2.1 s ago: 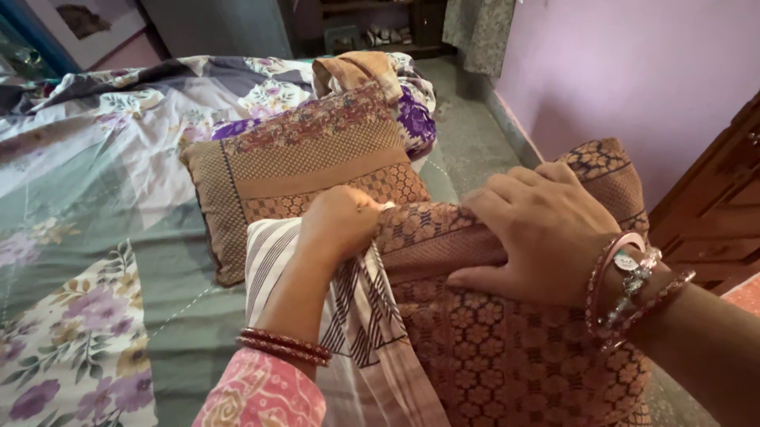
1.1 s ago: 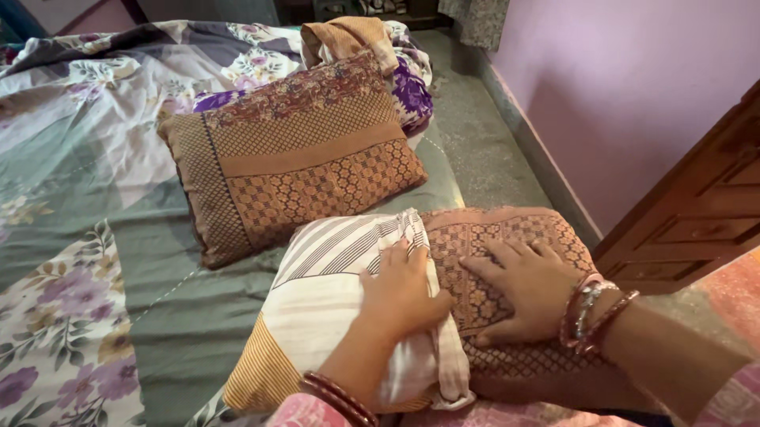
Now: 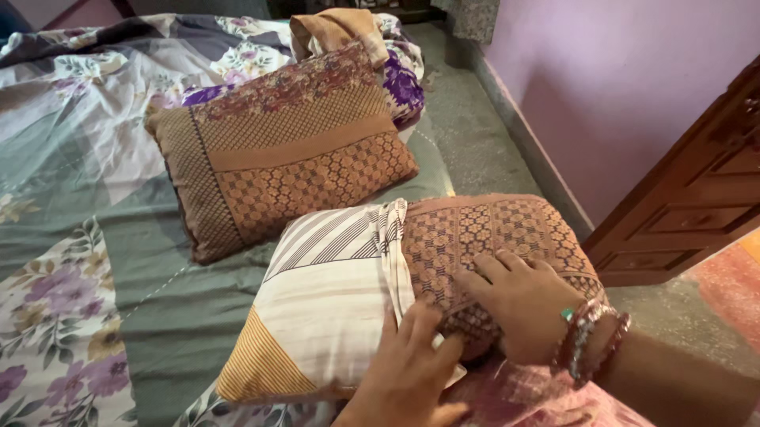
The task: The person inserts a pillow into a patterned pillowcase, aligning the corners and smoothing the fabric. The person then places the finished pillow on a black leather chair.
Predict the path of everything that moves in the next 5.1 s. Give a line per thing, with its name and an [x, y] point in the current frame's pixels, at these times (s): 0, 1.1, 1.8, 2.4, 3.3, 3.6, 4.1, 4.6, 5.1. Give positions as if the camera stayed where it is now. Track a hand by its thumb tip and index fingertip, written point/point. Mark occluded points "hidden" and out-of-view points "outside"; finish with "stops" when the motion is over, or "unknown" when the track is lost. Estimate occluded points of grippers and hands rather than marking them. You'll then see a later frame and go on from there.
brown patterned pillow with navy edge: [445, 285] [410, 238] [410, 242] [399, 247] [381, 247] [371, 232] [442, 273] [443, 299] [429, 290]
cream striped pillowcase: [330, 302] [251, 287] [251, 274] [251, 284] [232, 278] [213, 259] [304, 274] [319, 297] [311, 290]
left hand: [468, 400]/[453, 337] [361, 171]/[354, 164] [377, 225]/[367, 191] [364, 202]/[349, 198] [350, 259]/[325, 168] [300, 207]/[303, 146] [364, 180]/[375, 144] [412, 271]/[395, 243] [378, 272]/[372, 247]
right hand: [503, 339]/[457, 279] [406, 236]/[386, 170] [421, 242]/[412, 184] [380, 267]/[376, 201] [457, 231]/[443, 167] [449, 171]/[450, 166] [480, 165]/[486, 168] [448, 332]/[426, 260] [455, 326]/[429, 262]

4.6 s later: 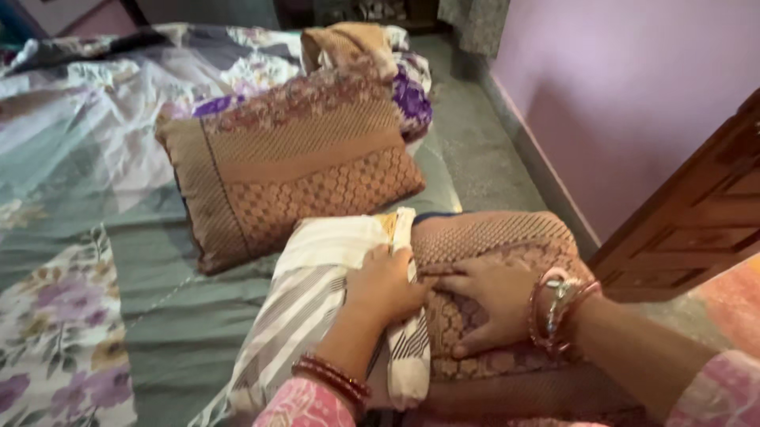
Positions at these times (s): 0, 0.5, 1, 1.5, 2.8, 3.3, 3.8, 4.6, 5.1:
brown patterned pillow with navy edge: [457, 320] [444, 311] [445, 314] [440, 305] [408, 271] [422, 255] [411, 255] [396, 256] [403, 251]
cream striped pillowcase: [332, 314] [325, 307] [329, 312] [325, 305] [274, 311] [273, 291] [263, 285] [251, 276] [251, 267]
left hand: [426, 290]/[409, 261] [392, 290]/[386, 265] [410, 348]/[400, 289] [370, 331]/[384, 288] [361, 227]/[359, 209] [423, 265]/[399, 200] [381, 264]/[373, 205] [333, 237]/[330, 201] [364, 263]/[328, 200]
right hand: [463, 355]/[441, 280] [471, 349]/[444, 283] [467, 426]/[435, 307] [485, 375]/[441, 298] [435, 304]/[388, 217] [438, 263]/[404, 198] [428, 265]/[400, 198] [430, 260]/[424, 190] [496, 215]/[465, 191]

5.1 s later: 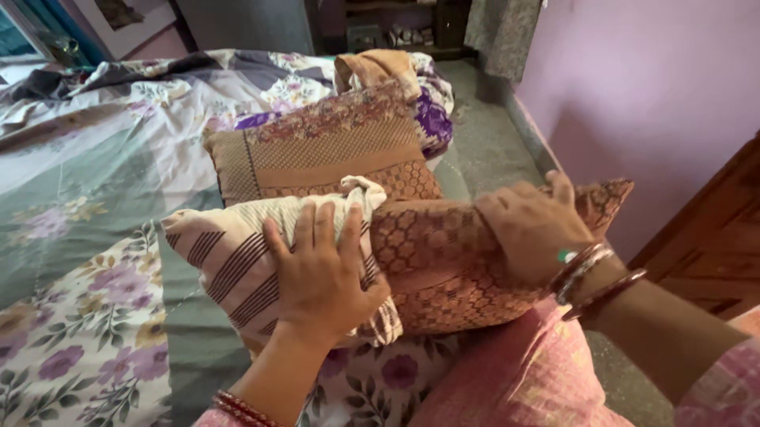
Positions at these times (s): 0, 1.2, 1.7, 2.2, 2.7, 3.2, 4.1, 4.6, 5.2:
brown patterned pillow with navy edge: [416, 261] [472, 316] [455, 320] [451, 317] [446, 311] [455, 314] [433, 297] [439, 263] [443, 258]
cream striped pillowcase: [275, 267] [354, 314] [351, 315] [348, 310] [341, 308] [347, 313] [280, 309] [308, 282] [319, 268]
left hand: [379, 270]/[349, 209] [421, 285]/[420, 247] [409, 290]/[411, 261] [419, 338]/[404, 273] [372, 344]/[379, 288] [427, 406]/[406, 317] [360, 232]/[373, 229] [401, 191]/[400, 188] [427, 243]/[422, 215]
right hand: [506, 231]/[477, 207] [477, 325]/[462, 262] [488, 376]/[457, 288] [481, 376]/[456, 289] [488, 377]/[445, 309] [496, 397]/[453, 315] [485, 241]/[496, 245] [444, 290]/[424, 218] [443, 268]/[432, 210]

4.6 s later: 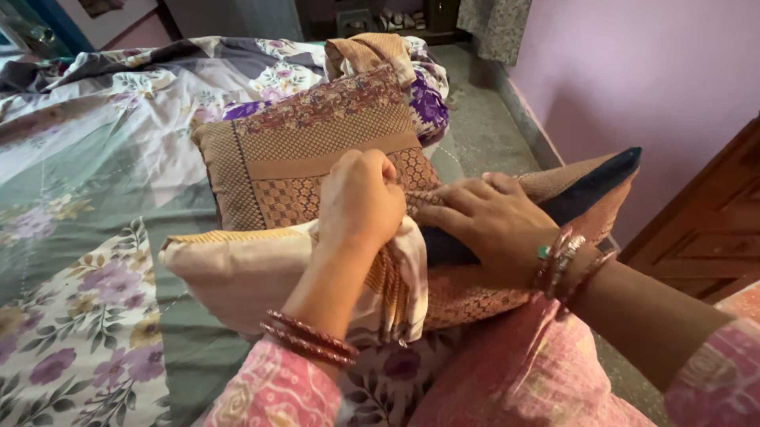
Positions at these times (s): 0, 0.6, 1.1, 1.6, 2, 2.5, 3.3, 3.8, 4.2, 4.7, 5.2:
brown patterned pillow with navy edge: [433, 255] [437, 250] [422, 254] [416, 257] [419, 259] [421, 255] [473, 295] [457, 302] [454, 296] [454, 299] [460, 285]
cream striped pillowcase: [297, 279] [308, 265] [296, 263] [286, 259] [289, 260] [289, 260] [341, 284] [348, 284] [352, 279] [348, 283] [344, 275]
left hand: [392, 181]/[391, 177] [421, 234]/[415, 205] [382, 229]/[383, 216] [341, 220]/[348, 215] [347, 231]/[350, 218] [364, 261]/[352, 197] [394, 218]/[388, 172] [418, 279]/[409, 235] [414, 291]/[411, 253] [398, 330]/[392, 268] [398, 301]/[393, 262]
right hand: [439, 283]/[418, 208] [438, 260]/[426, 200] [439, 257]/[434, 210] [436, 251]/[438, 212] [459, 255]/[452, 212] [512, 230]/[494, 203] [508, 208]/[514, 208] [464, 327]/[462, 264] [475, 361]/[456, 275] [474, 372]/[462, 283] [498, 341]/[469, 291]

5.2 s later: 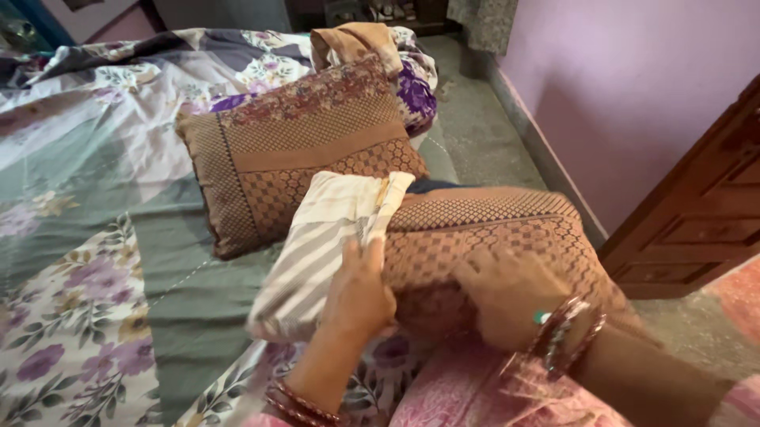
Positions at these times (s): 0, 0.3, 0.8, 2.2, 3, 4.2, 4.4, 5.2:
brown patterned pillow with navy edge: [445, 261] [413, 279] [400, 249] [393, 246] [398, 237] [450, 292] [446, 298] [445, 299]
cream striped pillowcase: [330, 255] [249, 308] [270, 279] [258, 262] [256, 242] [330, 295] stops
left hand: [384, 279]/[379, 241] [344, 200]/[353, 193] [347, 165]/[351, 155] [336, 229]/[333, 200] [347, 233]/[333, 183] [387, 248]/[387, 219] [405, 289]/[394, 242] [378, 325]/[363, 262]
right hand: [482, 314]/[454, 266] [479, 223]/[474, 227] [403, 269]/[383, 200] [424, 232]/[406, 191] [451, 243]/[452, 177] [464, 238]/[476, 226] [447, 312]/[451, 240] [453, 361]/[428, 272]

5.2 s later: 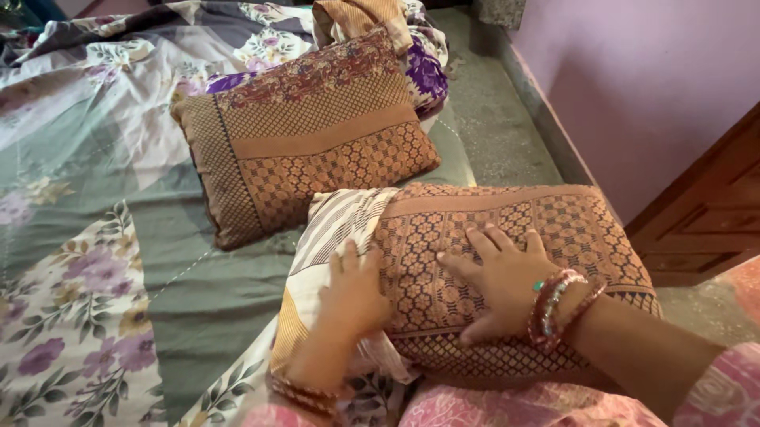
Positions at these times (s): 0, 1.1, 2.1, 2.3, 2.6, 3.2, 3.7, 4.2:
brown patterned pillow with navy edge: [457, 285] [461, 260] [433, 213] [436, 212] [437, 216] [423, 217] [424, 221] [433, 220]
cream striped pillowcase: [332, 282] [330, 261] [305, 255] [299, 237] [302, 239] [291, 239] stops
left hand: [386, 309]/[370, 244] [368, 294]/[375, 261] [391, 141]/[390, 137] [428, 194]/[413, 170] [424, 204]/[417, 177] [376, 205]/[369, 182] [358, 201]/[351, 180] [367, 203]/[361, 175]
right hand: [465, 351]/[439, 256] [509, 293]/[478, 269] [452, 223]/[424, 157] [448, 218]/[423, 154] [450, 234]/[426, 159] [452, 226]/[434, 162] [464, 221]/[465, 167] [505, 184]/[493, 179]

